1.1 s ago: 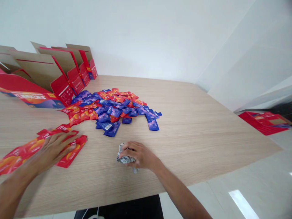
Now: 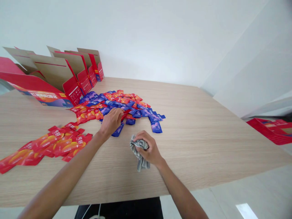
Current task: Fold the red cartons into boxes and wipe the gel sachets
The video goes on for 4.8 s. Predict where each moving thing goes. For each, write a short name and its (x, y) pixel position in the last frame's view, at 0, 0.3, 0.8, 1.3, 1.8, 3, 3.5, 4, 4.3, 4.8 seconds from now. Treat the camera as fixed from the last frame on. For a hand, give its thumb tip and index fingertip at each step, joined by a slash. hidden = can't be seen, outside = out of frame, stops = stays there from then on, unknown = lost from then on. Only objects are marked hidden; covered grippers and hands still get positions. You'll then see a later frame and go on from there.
grey striped cloth: (140, 152) (146, 154) (145, 160) (141, 164) (129, 158) (131, 159) (132, 162) (130, 165) (131, 163) (139, 149)
red gel sachet: (125, 114) (129, 133) (125, 148) (122, 152) (121, 157) (122, 159) (116, 156) (122, 155) stops
left hand: (122, 114)/(123, 115) (116, 138)/(121, 141) (113, 159)/(121, 161) (124, 157)/(127, 153) (117, 159)/(126, 155) (115, 159)/(125, 155) (120, 158)/(119, 147) (124, 167)/(121, 152) (123, 167)/(121, 152) (113, 168)/(126, 154)
right hand: (135, 146)/(134, 142) (139, 133)/(133, 136) (131, 147)/(130, 149) (127, 150)/(126, 149) (125, 152)/(124, 144) (126, 154)/(123, 149) (129, 162)/(126, 155) (123, 168)/(119, 161) (126, 163)/(120, 157) (137, 143)/(134, 139)

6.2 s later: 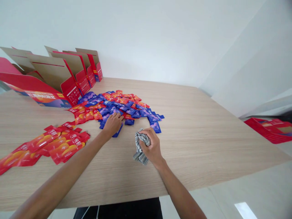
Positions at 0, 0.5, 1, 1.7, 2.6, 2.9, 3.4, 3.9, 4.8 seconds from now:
grey striped cloth: (141, 147) (142, 146) (142, 150) (135, 159) (126, 163) (125, 165) (127, 166) (127, 168) (129, 165)
red gel sachet: hidden (122, 114) (120, 112) (121, 147) (118, 158) (118, 157) (118, 157) (119, 158) (121, 159)
left hand: (121, 121)/(123, 120) (120, 117)/(121, 118) (116, 112)/(119, 111) (109, 153)/(114, 143) (114, 159)/(118, 151) (111, 159)/(119, 152) (112, 159)/(118, 151) (112, 159)/(118, 151) (115, 160)/(119, 152)
right hand: (141, 139)/(138, 135) (142, 139)/(138, 135) (140, 139)/(137, 135) (131, 149)/(125, 143) (117, 166)/(115, 159) (117, 168)/(115, 162) (118, 169)/(115, 162) (118, 172)/(115, 166) (121, 166)/(117, 161)

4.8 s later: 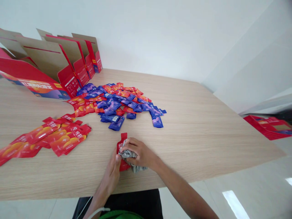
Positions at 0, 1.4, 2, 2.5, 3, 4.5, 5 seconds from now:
grey striped cloth: (131, 158) (133, 166) (131, 164) (133, 161) (135, 152) (135, 155) (138, 150)
red gel sachet: (123, 152) (118, 157) (117, 154) (121, 155) (126, 160) (71, 146) (67, 149)
left hand: (117, 153)/(121, 145) (124, 156)/(124, 147) (116, 151)/(123, 150) (118, 153)/(125, 156) (121, 157)/(128, 154) (75, 148)/(82, 141) (121, 114)/(122, 113)
right hand: (123, 159)/(120, 154) (122, 161)/(121, 157) (122, 167)/(120, 162) (123, 163)/(120, 157) (127, 152)/(124, 147) (128, 159)/(125, 153) (131, 151)/(128, 146)

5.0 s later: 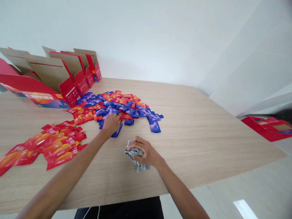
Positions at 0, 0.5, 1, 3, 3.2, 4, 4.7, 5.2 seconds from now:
grey striped cloth: (136, 156) (136, 156) (138, 154) (128, 170) (129, 161) (132, 157) stops
red gel sachet: (121, 116) (122, 115) (120, 117) (118, 154) (118, 157) (118, 158) (119, 162) (115, 163)
left hand: (119, 120)/(120, 120) (118, 119)/(120, 118) (114, 121)/(115, 123) (112, 161)/(120, 154) (113, 161)/(122, 154) (110, 161)/(123, 153) (116, 164)/(123, 153) (111, 165)/(121, 154)
right hand: (128, 158)/(126, 152) (128, 156)/(126, 151) (132, 144)/(131, 142) (120, 171)/(117, 166) (122, 160)/(119, 155) (126, 153)/(122, 148) (131, 147)/(126, 143) (129, 150)/(124, 147)

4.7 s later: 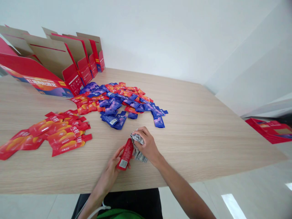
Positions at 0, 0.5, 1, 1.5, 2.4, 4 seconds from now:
grey striped cloth: (138, 147) (137, 148) (130, 159) (134, 152) (128, 160) (137, 154)
red gel sachet: (126, 153) (122, 154) (122, 148) (124, 148) (121, 146) hidden
left hand: (120, 155)/(126, 145) (115, 155)/(124, 146) (115, 152)/(119, 142) (117, 153)/(121, 144) (115, 150)/(119, 141) unknown
right hand: (135, 140)/(130, 136) (132, 143)/(128, 139) (122, 162)/(120, 156) (125, 150)/(123, 145) (121, 165)/(120, 160) (127, 156)/(124, 152)

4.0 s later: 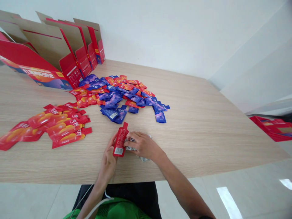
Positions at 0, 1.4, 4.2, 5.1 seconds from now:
grey striped cloth: (136, 148) (125, 157) (130, 162) (139, 148)
red gel sachet: hidden (117, 139) hidden (40, 134)
right hand: (127, 150)/(124, 146) (118, 154)/(116, 149) (121, 163)/(119, 159) (131, 149)/(129, 145)

